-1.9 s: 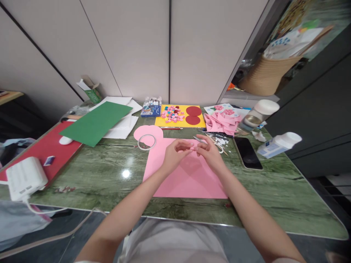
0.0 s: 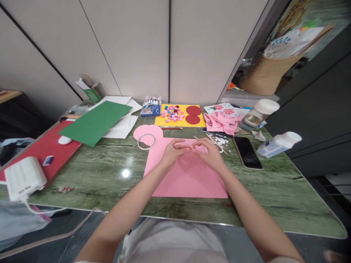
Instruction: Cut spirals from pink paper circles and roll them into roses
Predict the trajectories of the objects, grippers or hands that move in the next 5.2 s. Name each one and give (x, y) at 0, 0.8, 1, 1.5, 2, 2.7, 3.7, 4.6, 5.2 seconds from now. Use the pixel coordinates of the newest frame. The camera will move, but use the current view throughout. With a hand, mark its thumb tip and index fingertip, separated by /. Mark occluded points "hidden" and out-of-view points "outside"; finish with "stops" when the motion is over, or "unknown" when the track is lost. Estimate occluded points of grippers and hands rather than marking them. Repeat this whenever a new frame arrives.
rolled pink paper rose: (191, 147) (191, 153) (192, 153) (190, 159) (193, 156) (190, 151) (191, 148) stops
left hand: (190, 150)/(185, 141) (192, 159)/(192, 149) (192, 157)/(192, 148) (191, 163)/(192, 152) (193, 160)/(192, 150) (189, 157)/(192, 146) (191, 153)/(189, 143) (191, 153)/(189, 143) (192, 151)/(187, 141)
right hand: (194, 149)/(192, 147) (192, 158)/(190, 157) (192, 158)/(192, 156) (193, 163)/(189, 161) (195, 160)/(192, 158) (194, 157)/(192, 155) (195, 154)/(192, 151) stops

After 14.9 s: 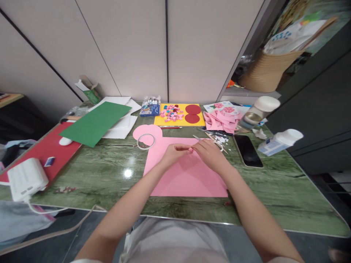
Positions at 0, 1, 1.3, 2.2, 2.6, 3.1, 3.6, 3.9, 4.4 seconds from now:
right hand: (195, 151)/(192, 150) (195, 150)/(193, 152) (195, 150)/(193, 151) (194, 150)/(194, 151) (194, 151)/(194, 152) (193, 151)/(195, 151) (194, 150)/(195, 151) (198, 146)/(199, 147) (229, 139)/(226, 135)

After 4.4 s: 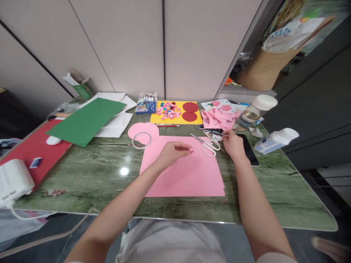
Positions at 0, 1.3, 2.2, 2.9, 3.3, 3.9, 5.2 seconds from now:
rolled pink paper rose: (191, 150) (185, 150) stops
left hand: (192, 153)/(193, 149) (183, 154)/(177, 147) (180, 150)/(177, 146) (179, 152)/(178, 145) (178, 155)/(180, 147) (177, 157)/(183, 150) (183, 153)/(182, 149)
right hand: (226, 138)/(224, 133) (190, 151)/(188, 149) (186, 154)/(185, 151) (187, 154)/(185, 153) (187, 155)/(185, 153) (185, 156)/(187, 154) (183, 155)/(184, 155)

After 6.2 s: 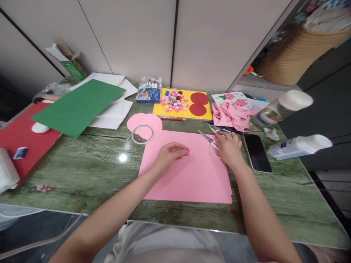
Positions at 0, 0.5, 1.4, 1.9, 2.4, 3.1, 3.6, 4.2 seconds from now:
thin wooden stick: (215, 132) (220, 136) (225, 148) (213, 156) (212, 164) (205, 160) stops
right hand: (218, 141)/(215, 136) (216, 141)/(210, 134) (204, 150)/(200, 146) (197, 156)/(191, 153) (195, 157)/(200, 166) (195, 158)/(193, 155) (193, 159)/(195, 158) (195, 158)/(192, 157)

